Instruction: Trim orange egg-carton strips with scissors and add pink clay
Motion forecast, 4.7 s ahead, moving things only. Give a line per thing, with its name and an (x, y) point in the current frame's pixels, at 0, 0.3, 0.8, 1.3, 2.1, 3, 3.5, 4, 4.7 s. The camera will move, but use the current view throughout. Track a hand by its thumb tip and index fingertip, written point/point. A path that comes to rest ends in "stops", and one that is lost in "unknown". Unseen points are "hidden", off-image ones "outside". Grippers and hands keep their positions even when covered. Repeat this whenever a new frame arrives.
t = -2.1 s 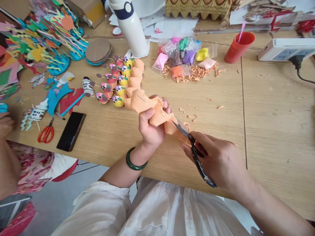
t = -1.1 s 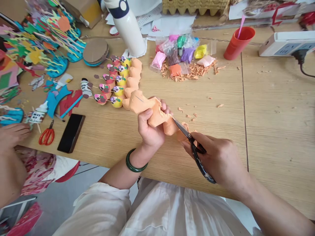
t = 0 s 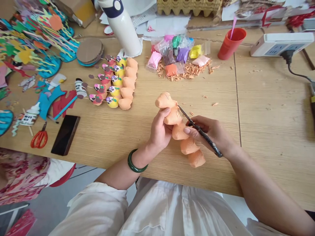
orange egg-carton strip: (180, 130) (180, 134) (177, 137) (176, 137) (173, 140) (174, 138) (174, 138) (174, 138) (171, 142)
large black-handled scissors: (201, 134) (201, 134) (206, 138) (208, 138) (208, 143) (210, 144) (206, 143) (200, 140) (208, 140)
left hand: (169, 105)/(174, 107) (172, 108)/(178, 106) (172, 107)/(176, 110) (178, 113)/(179, 113) (176, 114)/(187, 104) (176, 114)/(180, 107) (178, 113)/(178, 109) (179, 113)/(178, 111) (176, 101)/(175, 117)

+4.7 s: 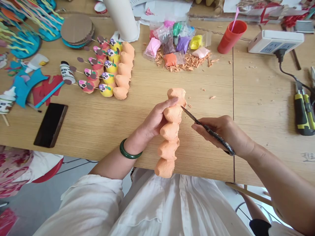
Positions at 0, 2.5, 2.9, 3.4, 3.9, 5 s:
orange egg-carton strip: (170, 132) (170, 130) (177, 130) (177, 131) (175, 132) (172, 125)
large black-handled scissors: (207, 130) (218, 133) (205, 134) (203, 134) (201, 136) (195, 126)
left hand: (177, 90)/(174, 108) (167, 87)/(173, 97) (181, 97)/(180, 98) (181, 99)/(181, 99) (177, 96)/(180, 97) (171, 93)/(171, 97)
right hand: (191, 125)/(207, 136) (210, 133)/(203, 139) (188, 129)/(198, 139) (185, 131)/(204, 142) (191, 115)/(186, 134) (177, 109)/(184, 126)

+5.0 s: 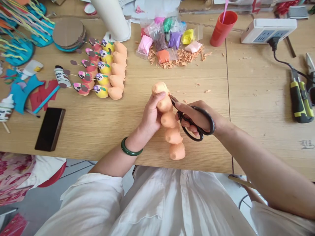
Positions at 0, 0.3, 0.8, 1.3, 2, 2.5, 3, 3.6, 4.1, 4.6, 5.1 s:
orange egg-carton strip: (169, 121) (171, 126) (164, 121) (183, 128) (177, 136) (178, 141) (183, 143) (181, 145) (179, 138) (174, 125) (177, 124)
large black-handled scissors: (190, 119) (198, 112) (198, 115) (201, 115) (198, 117) (190, 122) (187, 123) (189, 123) (193, 119) (194, 121) (196, 120)
left hand: (165, 88)/(165, 93) (169, 91)/(171, 94) (161, 89)/(165, 91) (169, 96)/(178, 99) (165, 93)/(177, 91) (164, 91)/(182, 95) (169, 93)/(186, 98) (170, 94)/(186, 100) (164, 87)/(178, 94) (160, 86)/(163, 88) (174, 96)/(174, 97)
right hand: (171, 104)/(179, 120) (187, 92)/(184, 109) (193, 98)/(181, 116) (186, 114)/(189, 117) (184, 115)/(187, 110) (182, 121)/(183, 115) (189, 120)/(183, 114) (185, 118)/(182, 118) (180, 115)/(184, 118) (176, 122)/(180, 121) (178, 118)/(187, 124)

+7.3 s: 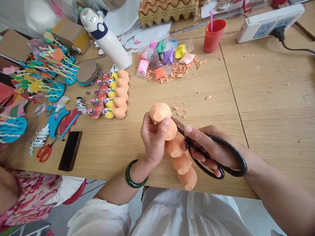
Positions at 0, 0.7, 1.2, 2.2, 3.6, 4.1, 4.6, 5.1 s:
orange egg-carton strip: (174, 146) (172, 138) (166, 147) (151, 151) (164, 148) (166, 146) (166, 141) (170, 141)
large black-handled scissors: (206, 147) (204, 138) (192, 128) (189, 124) (184, 129) (184, 131) (185, 129) (183, 131)
left hand: (168, 117)/(163, 116) (154, 106)/(156, 108) (159, 108)/(163, 104) (172, 114)/(168, 115) (161, 106)/(165, 104) (161, 107)/(163, 111) (155, 105)/(157, 108) (154, 108)/(158, 111)
right hand: (181, 126)/(188, 153) (179, 131)/(191, 138) (187, 125)/(186, 121) (190, 121)/(181, 113) (183, 127)/(179, 121) (183, 127)/(183, 126) (182, 127)/(180, 119) (182, 127)/(181, 124)

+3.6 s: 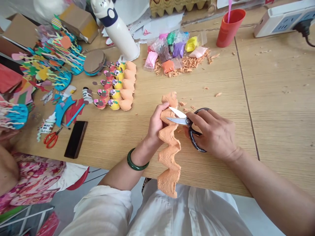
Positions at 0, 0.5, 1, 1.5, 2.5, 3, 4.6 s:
orange egg-carton strip: (169, 142) (172, 141) (172, 136) (176, 136) (171, 132) (182, 139) (177, 132)
large black-handled scissors: (191, 125) (190, 127) (193, 125) (190, 127) (207, 131) (219, 140) (208, 125)
left hand: (169, 100)/(174, 98) (169, 102)/(171, 106) (164, 98)/(166, 102) (162, 101)/(166, 105) (164, 102)/(162, 91) (176, 112)/(169, 91) (169, 97)/(167, 109)
right hand: (190, 122)/(187, 117) (190, 124)/(190, 122) (189, 123)/(187, 115) (189, 123)/(188, 120) (198, 108)/(189, 132) (199, 108)/(193, 141) (196, 103)/(191, 120)

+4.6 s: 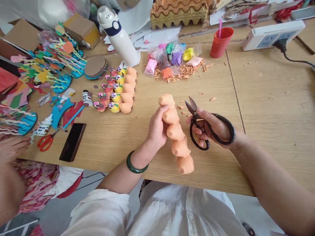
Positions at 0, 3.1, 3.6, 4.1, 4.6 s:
orange egg-carton strip: (176, 133) hidden (196, 113) (183, 110) (177, 109)
large black-handled scissors: (204, 126) hidden (222, 107) (221, 106) (207, 122)
left hand: (169, 101)/(166, 112) (203, 74)/(205, 70) (201, 112)/(195, 103) (179, 108)/(180, 102) (169, 104)/(175, 99)

